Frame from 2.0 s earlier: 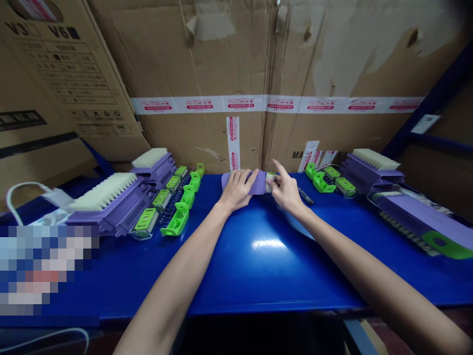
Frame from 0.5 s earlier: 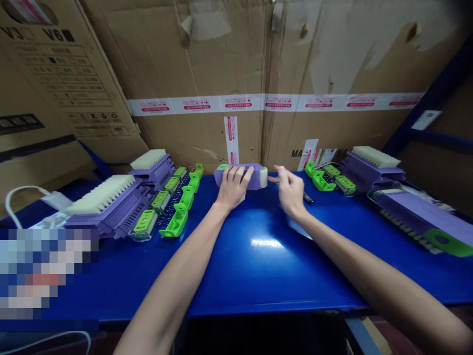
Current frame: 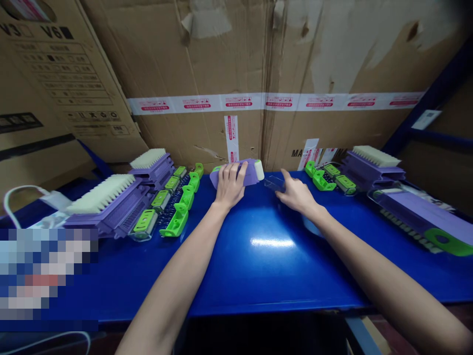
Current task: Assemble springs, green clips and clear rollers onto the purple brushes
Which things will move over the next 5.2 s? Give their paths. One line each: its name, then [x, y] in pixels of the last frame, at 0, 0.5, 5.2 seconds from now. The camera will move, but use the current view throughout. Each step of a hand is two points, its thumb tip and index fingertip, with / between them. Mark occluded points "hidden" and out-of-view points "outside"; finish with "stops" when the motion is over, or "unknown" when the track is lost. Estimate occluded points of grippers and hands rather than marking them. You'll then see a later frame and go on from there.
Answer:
purple brush with green end: [238, 174] [247, 182] [428, 192]
clear plastic cover: [274, 183] [271, 185] [387, 188]
left hand: [242, 181]/[246, 162] [248, 189]/[260, 171] [241, 184]/[237, 190]
right hand: [275, 192]/[278, 171] [273, 177]/[282, 156] unknown

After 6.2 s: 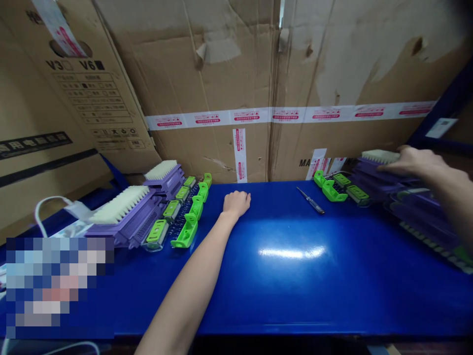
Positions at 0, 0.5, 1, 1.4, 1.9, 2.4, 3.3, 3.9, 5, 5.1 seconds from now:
purple brush with white bristles: [329, 180] [283, 184] [267, 190] [263, 193] [259, 194] [257, 192] [256, 192] [264, 194] [258, 193] [258, 195]
green end clip: [334, 192] [334, 192] [334, 192] [338, 191] [334, 191] [302, 183] [287, 201] [286, 203] [280, 198] [281, 197]
left hand: [249, 194]/[244, 200] [250, 191]/[244, 193] [273, 204]/[268, 186] [264, 199]/[261, 189] [261, 195]/[254, 183] [261, 194]/[251, 183] [264, 203]/[254, 182] [271, 206]/[263, 185] [271, 205]/[264, 177] [269, 205]/[266, 179]

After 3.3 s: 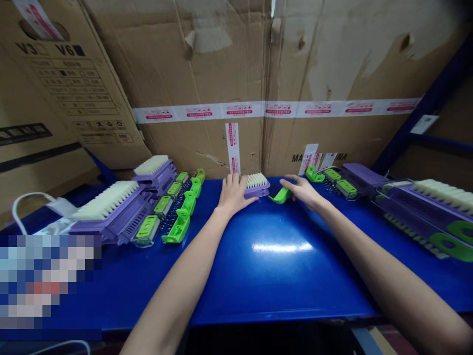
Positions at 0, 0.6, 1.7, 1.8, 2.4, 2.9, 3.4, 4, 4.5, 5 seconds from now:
green end clip: [279, 195] [278, 197] [272, 192] [273, 190] [273, 184] [273, 186] [270, 191] [267, 196] [228, 194] hidden
green slotted plate: [347, 186] [347, 186] [347, 186] [347, 186] [347, 186] [347, 186] [347, 186] [347, 186] [347, 186] [318, 186]
left hand: [257, 197]/[247, 177] [264, 200]/[256, 180] [263, 199]/[257, 171] [262, 199]/[259, 174] [263, 197]/[263, 180] [265, 198]/[268, 178] [266, 200]/[262, 174] [261, 196]/[250, 178] [267, 195]/[267, 185] [253, 189]/[252, 184]
right hand: [280, 179]/[282, 176] [279, 176]/[278, 175] [272, 180]/[272, 173] [271, 182]/[272, 171] [274, 184]/[271, 168] [269, 186]/[270, 169] [274, 179]/[270, 172] [275, 185]/[272, 175] [320, 175]/[321, 171] [335, 185]/[337, 181]

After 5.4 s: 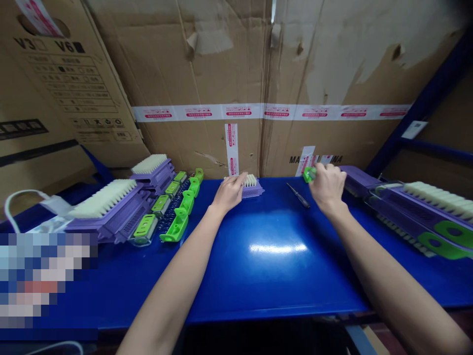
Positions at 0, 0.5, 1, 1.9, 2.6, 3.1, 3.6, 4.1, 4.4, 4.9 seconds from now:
green slotted plate: [297, 187] [276, 187] [289, 192] hidden hidden hidden hidden [262, 201] stops
left hand: [242, 186]/[248, 177] [248, 191]/[243, 177] [248, 191]/[245, 177] [248, 191]/[244, 177] [247, 191]/[245, 178] [249, 194]/[244, 180] [247, 195]/[243, 179] [243, 191]/[238, 174] [248, 191]/[250, 178] [259, 205]/[259, 203]
right hand: [316, 176]/[314, 171] [274, 189]/[276, 182] [281, 177]/[278, 182] [281, 176]/[283, 175] [271, 193]/[270, 191] [284, 184]/[285, 185] [275, 195]/[263, 179] [263, 198]/[258, 188] [273, 188]/[268, 180] [317, 187]/[319, 186]

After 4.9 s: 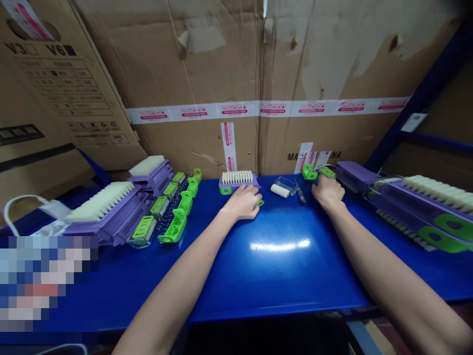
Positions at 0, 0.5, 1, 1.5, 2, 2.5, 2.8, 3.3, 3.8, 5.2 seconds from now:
metal coil spring: [327, 178] [328, 172] [330, 162] [284, 170] [248, 175] [244, 189] [236, 196] [234, 201] [232, 202] [222, 202]
metal coil spring: [321, 177] [324, 170] [326, 163] [291, 167] [265, 173] [259, 182] [260, 181] [260, 184] [259, 186] [256, 185]
left hand: [258, 203]/[257, 201] [258, 200]/[257, 194] [256, 198]/[256, 191] [269, 194]/[258, 174] [260, 177]/[252, 175] [256, 180]/[258, 179] [251, 177]/[258, 186] [254, 181]/[259, 186] [258, 187]/[253, 186] [243, 177]/[245, 189]
right hand: [315, 184]/[318, 182] [325, 168]/[327, 164] [342, 161]/[339, 156] [319, 156]/[313, 156] [284, 178]/[283, 172] [262, 187]/[262, 187] [266, 186]/[268, 182] [265, 192]/[260, 181] [264, 189]/[261, 179] [263, 192]/[256, 178]

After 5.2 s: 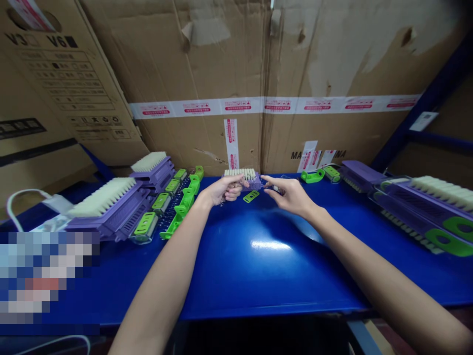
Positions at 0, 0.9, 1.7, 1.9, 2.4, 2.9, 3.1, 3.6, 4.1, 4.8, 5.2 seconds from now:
green slotted plate: [251, 196] [251, 196] [251, 196] [251, 196] [251, 196] [251, 196] [251, 196] [251, 196] [251, 196] [249, 193] [248, 187]
metal coil spring: [225, 200] [222, 202] [222, 202] hidden hidden hidden hidden [206, 187] stops
metal coil spring: [259, 183] [256, 187] [266, 183] [266, 183] [266, 183] [266, 183] [266, 183] [263, 182] [273, 156] [271, 185] [269, 183]
left hand: [245, 175]/[248, 187] [246, 182]/[246, 195] [242, 177]/[246, 189] [246, 191]/[243, 194] [225, 181]/[227, 174] [223, 173]/[219, 169] [219, 175]/[216, 174] [250, 180]/[249, 177] [257, 179]/[256, 180] [251, 196]/[248, 195] [253, 188]/[253, 187]
right hand: [266, 191]/[259, 176] [262, 197]/[254, 179] [275, 192]/[273, 176] [274, 194]/[273, 177] [274, 191]/[274, 172] [273, 190]/[273, 172] [273, 190]/[273, 172] [269, 191]/[268, 172] [281, 165]/[274, 166] [258, 187]/[263, 185] [259, 187]/[262, 180]

